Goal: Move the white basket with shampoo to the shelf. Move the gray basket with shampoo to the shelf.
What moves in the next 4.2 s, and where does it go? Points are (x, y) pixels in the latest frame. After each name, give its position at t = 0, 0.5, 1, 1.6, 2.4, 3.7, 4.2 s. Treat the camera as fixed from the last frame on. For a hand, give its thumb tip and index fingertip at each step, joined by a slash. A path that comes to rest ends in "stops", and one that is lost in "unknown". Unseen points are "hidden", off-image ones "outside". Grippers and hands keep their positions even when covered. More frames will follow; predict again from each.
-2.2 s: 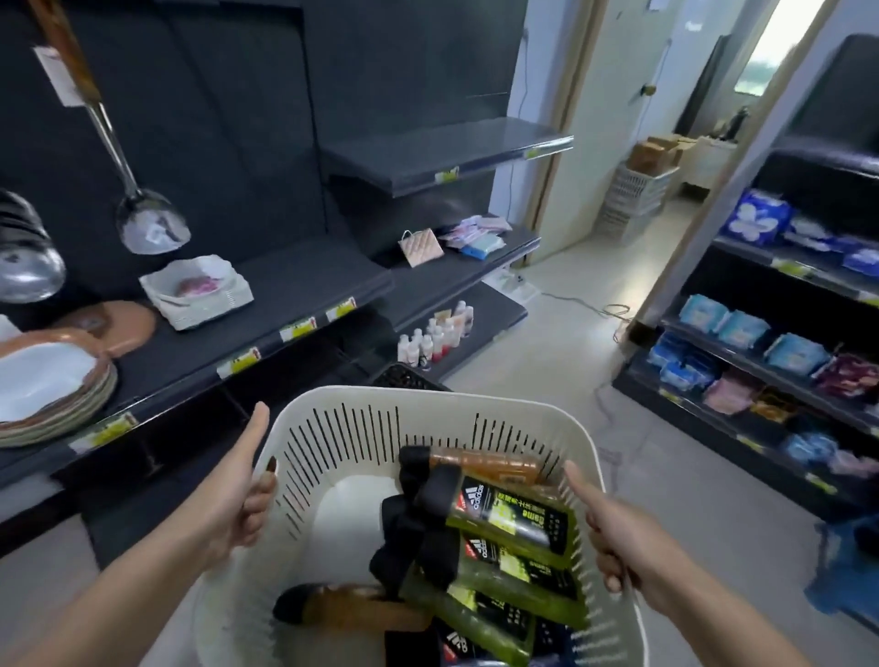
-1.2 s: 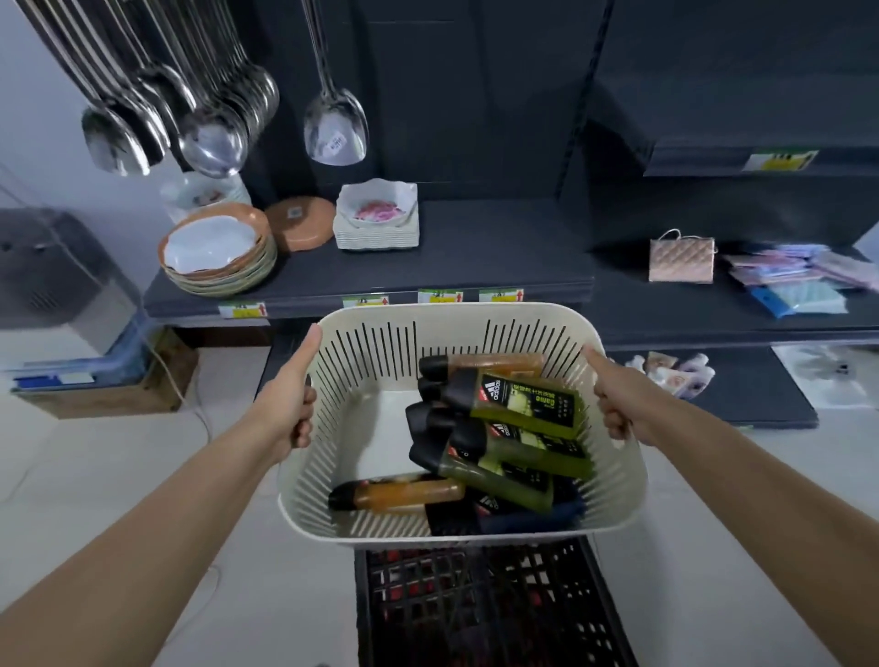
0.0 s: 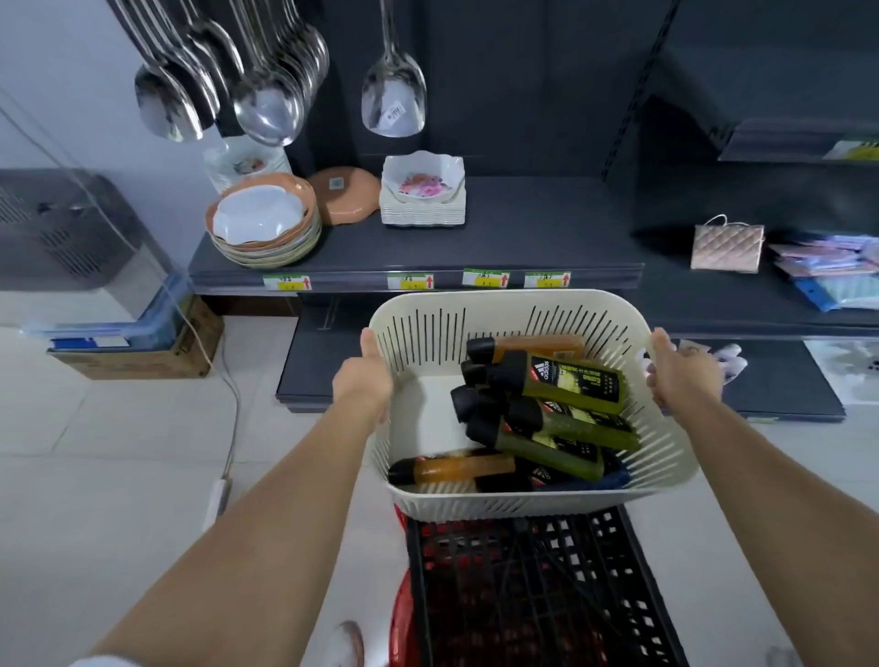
white slotted plastic basket: (525, 404) (503, 393) stops
gray slotted plastic basket: (62, 231) (62, 231) (62, 231) (62, 231) (62, 231) (70, 244) (28, 265)
left hand: (365, 330)/(367, 365) (340, 366)/(319, 406) outside outside outside outside outside
right hand: (658, 330)/(650, 372) (496, 410)/(533, 391) (93, 428)/(150, 362) outside outside (78, 177)/(92, 203) (60, 215)/(47, 216)

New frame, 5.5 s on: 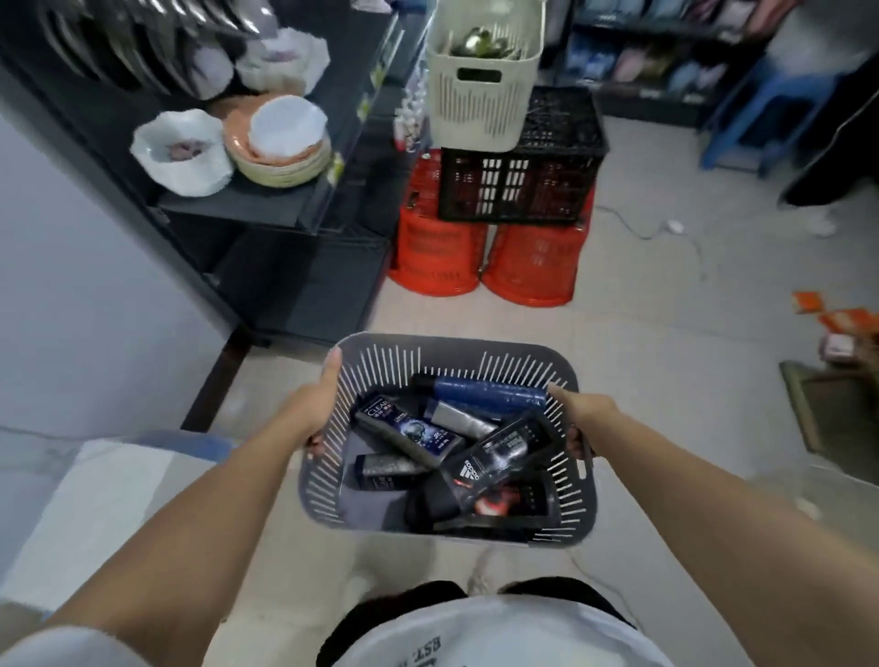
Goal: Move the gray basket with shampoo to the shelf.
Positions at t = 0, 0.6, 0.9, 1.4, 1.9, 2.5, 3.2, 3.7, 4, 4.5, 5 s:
gray slotted plastic basket: (448, 440) (590, 286) (626, 253) (708, 167) (691, 69) (634, 20) (629, 6) (614, 24) (614, 25) (615, 25) (612, 14)
gray Adidas bottle with black and silver label: (490, 465) (490, 465) (490, 465) (490, 465) (490, 465) (490, 465) (490, 465) (490, 465) (490, 465) (490, 465) (608, 36)
left hand: (344, 344)/(338, 424) (546, 161)/(502, 231) (597, 133)/(559, 200) (658, 71)/(601, 151) (632, 12)/(590, 83) (590, 14)/(599, 66) outside/(616, 54) (582, 33)/(603, 73) (584, 41)/(608, 69) (589, 33)/(597, 81) (596, 38)/(594, 60)
right hand: (543, 386)/(564, 423) (722, 246)/(697, 312) (736, 222)/(717, 283) (797, 112)/(794, 168) outside/(749, 45) outside/(617, 1) outside (576, 6)/(587, 11) (576, 9)/(591, 12) (590, 12)/(585, 14) (587, 2)/(582, 10)

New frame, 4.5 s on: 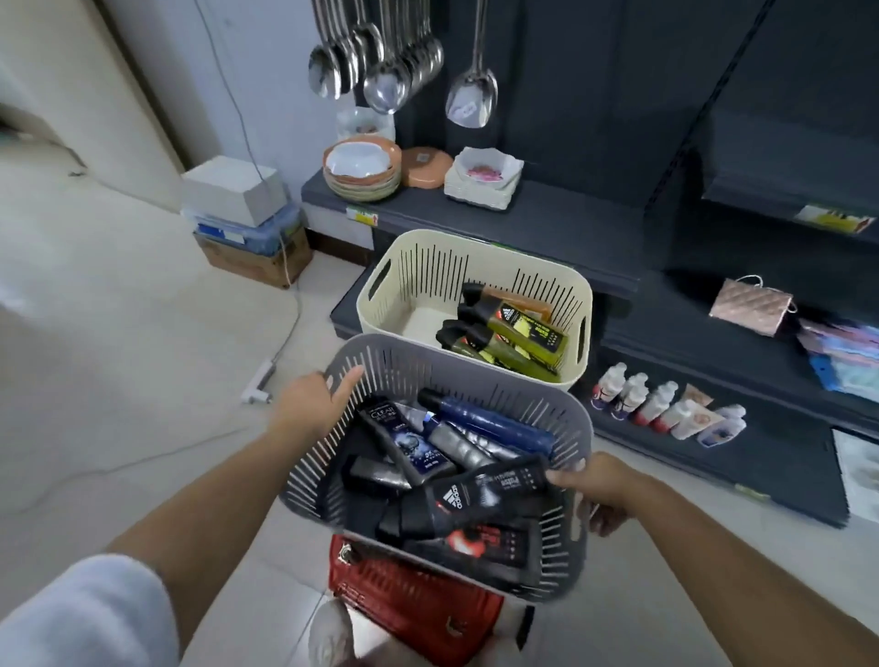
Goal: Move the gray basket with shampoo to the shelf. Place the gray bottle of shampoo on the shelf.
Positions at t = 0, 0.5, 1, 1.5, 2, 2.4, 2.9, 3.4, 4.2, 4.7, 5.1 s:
gray Adidas bottle with black and silver label: (474, 498) (480, 497) (456, 495) (473, 397) (509, 357) (646, 310) outside outside outside outside outside
pale gray Adidas bottle with red label: (474, 545) (474, 545) (474, 545) (471, 541) (439, 482) (518, 346) (838, 249) outside outside outside outside
left hand: (362, 366)/(324, 405) (380, 399)/(320, 373) (381, 407)/(348, 387) (468, 489)/(427, 523) (447, 446)/(361, 475) (562, 325)/(473, 281) outside/(806, 197) outside outside outside outside
right hand: (545, 474)/(575, 489) (548, 457)/(545, 457) (481, 536)/(459, 479) (474, 416)/(478, 360) (494, 372)/(512, 333) (618, 307)/(648, 287) outside outside outside outside outside

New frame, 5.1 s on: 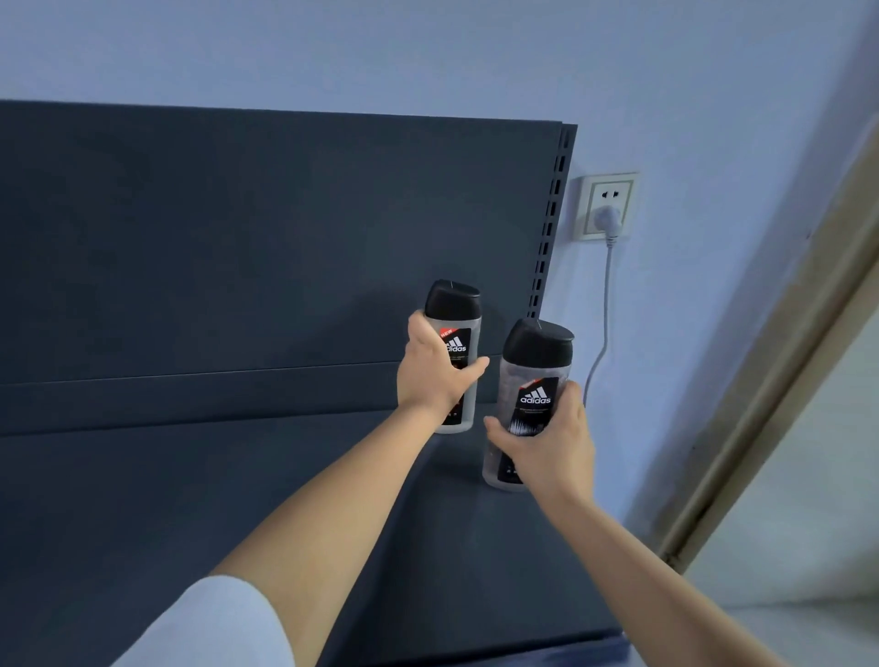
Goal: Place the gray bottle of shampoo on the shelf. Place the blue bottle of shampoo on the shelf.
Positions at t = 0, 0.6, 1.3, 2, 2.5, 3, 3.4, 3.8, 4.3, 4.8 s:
gray Adidas bottle with black and silver label: (526, 404) (520, 405) (459, 390) (452, 368) (460, 356) stops
pale gray Adidas bottle with red label: (450, 358) (448, 351) (435, 319) stops
left hand: (485, 359)/(434, 325) (485, 353)/(432, 316) (393, 395)/(404, 371) (437, 427)/(430, 391) (257, 491)/(209, 413) unknown
right hand: (487, 419)/(540, 401) (484, 420)/(533, 395) (426, 408)/(475, 378) (420, 391)/(468, 365) (407, 431)/(502, 401) outside unknown

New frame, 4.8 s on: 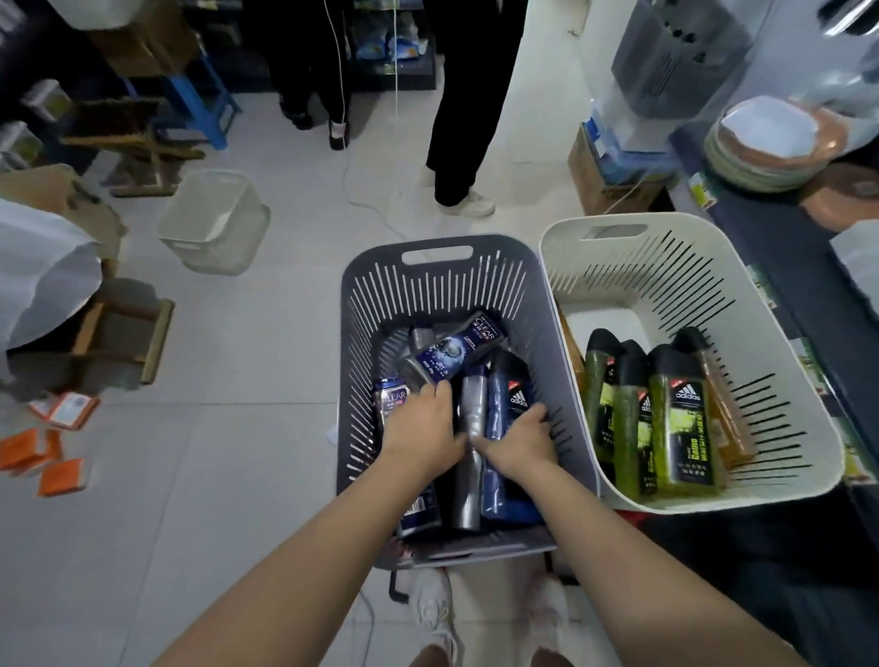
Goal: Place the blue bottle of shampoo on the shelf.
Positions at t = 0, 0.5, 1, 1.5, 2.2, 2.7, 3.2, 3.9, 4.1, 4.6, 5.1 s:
blue Adidas bottle: (510, 437) (506, 432) (510, 442) (509, 444) (679, 438) hidden hidden hidden hidden hidden hidden
dark blue and silver Clear bottle: (470, 447) (465, 474) (423, 435) (434, 407) (566, 382) outside hidden hidden hidden hidden hidden
left hand: (468, 430)/(445, 392) (499, 465)/(484, 441) (424, 453)/(425, 449) (451, 450)/(421, 405) (610, 446)/(566, 366) unknown
right hand: (470, 437)/(528, 414) (469, 435)/(521, 405) (472, 431)/(531, 410) (475, 423)/(537, 414) (615, 391)/(710, 389) unknown

